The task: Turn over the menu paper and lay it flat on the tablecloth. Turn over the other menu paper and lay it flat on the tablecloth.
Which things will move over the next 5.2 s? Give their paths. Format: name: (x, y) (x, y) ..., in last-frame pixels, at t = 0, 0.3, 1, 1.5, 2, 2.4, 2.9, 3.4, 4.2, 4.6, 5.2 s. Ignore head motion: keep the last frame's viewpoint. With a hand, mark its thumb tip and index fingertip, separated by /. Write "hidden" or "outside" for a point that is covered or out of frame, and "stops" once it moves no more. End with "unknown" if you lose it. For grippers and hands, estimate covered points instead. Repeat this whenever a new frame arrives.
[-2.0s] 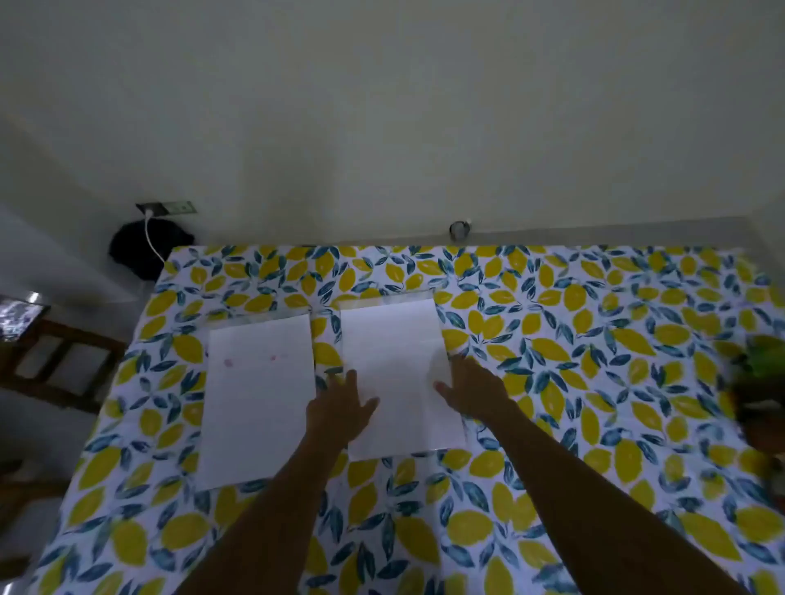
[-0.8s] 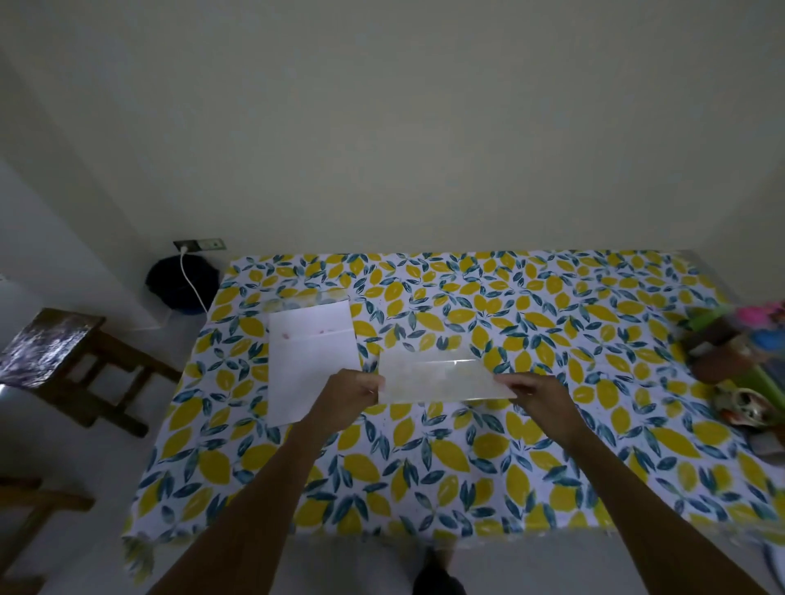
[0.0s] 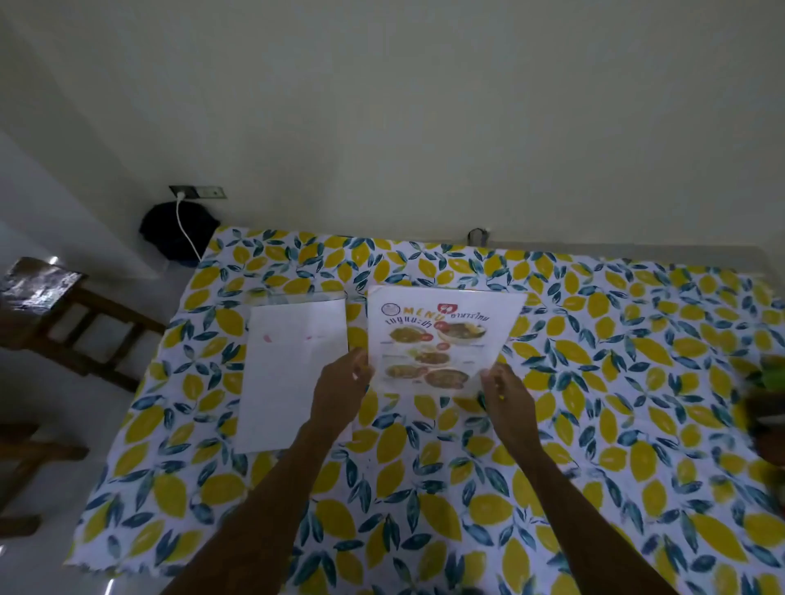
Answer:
Chinese food menu in clear stand: (294, 372) (294, 372) (294, 372) (294, 372) (294, 372) (294, 372) (261, 383) (222, 407) (262, 349) (261, 343) (256, 336)
left hand: (370, 366)/(368, 368) (377, 375)/(374, 376) (379, 380)/(371, 390) (378, 392)/(370, 386) (321, 407)/(312, 397) (242, 441)/(238, 428) (176, 423)/(182, 402) (125, 410)/(136, 411) (205, 367)/(201, 364) (216, 366)/(218, 353) (227, 367)/(214, 356)
right hand: (486, 371)/(488, 388) (475, 385)/(478, 404) (478, 387)/(478, 390) (479, 387)/(478, 391) (416, 412)/(425, 422) (328, 426)/(349, 418) (322, 440)/(321, 421) (293, 421)/(296, 407) (318, 384)/(325, 397) (321, 376)/(326, 392) (319, 370)/(330, 381)

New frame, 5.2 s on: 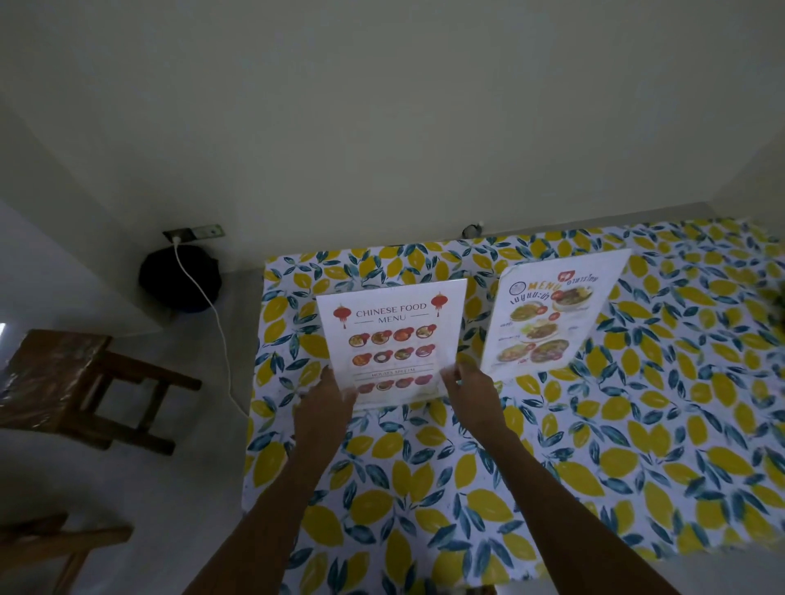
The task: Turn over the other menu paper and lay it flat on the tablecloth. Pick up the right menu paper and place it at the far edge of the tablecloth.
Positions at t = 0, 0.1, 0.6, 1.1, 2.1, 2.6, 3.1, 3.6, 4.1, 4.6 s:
Thai food menu in clear stand: (548, 315) (548, 315) (548, 315) (546, 316) (782, 221) outside outside outside outside outside
left hand: (357, 384)/(334, 378) (362, 399)/(329, 388) (463, 408)/(430, 389) (518, 355)/(467, 330) (713, 254)/(670, 238) outside/(784, 188) (782, 202)/(751, 196) (736, 222)/(722, 217) (734, 211)/(708, 197) (751, 205)/(718, 187)
right hand: (445, 369)/(453, 378) (450, 376)/(457, 379) (555, 389)/(564, 378) (587, 358)/(609, 316) (780, 266)/outside outside outside outside outside outside

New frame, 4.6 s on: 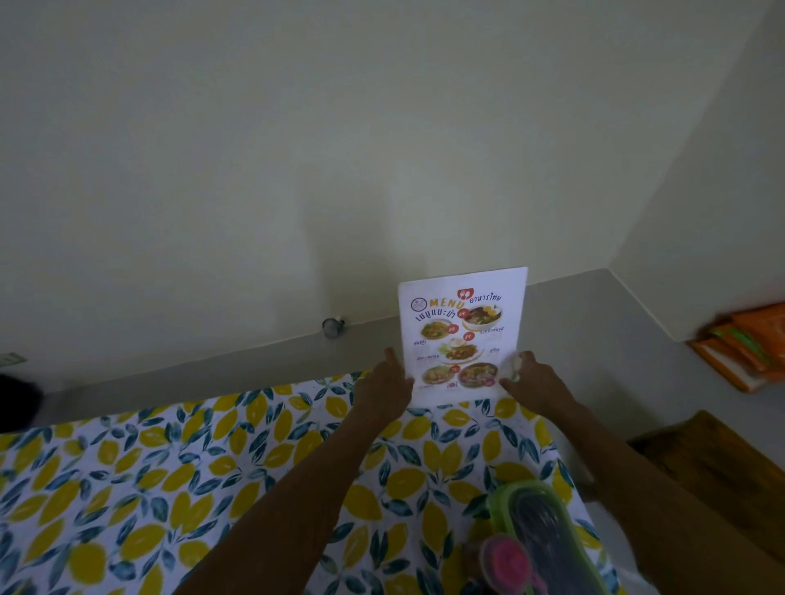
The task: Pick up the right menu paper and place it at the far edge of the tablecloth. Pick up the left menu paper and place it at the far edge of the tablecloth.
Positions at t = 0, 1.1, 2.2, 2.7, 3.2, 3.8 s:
Thai food menu in clear stand: (461, 340) outside hidden hidden hidden hidden
left hand: (412, 374)/(383, 345) outside outside outside outside outside
right hand: (499, 380)/(521, 361) outside outside outside outside outside

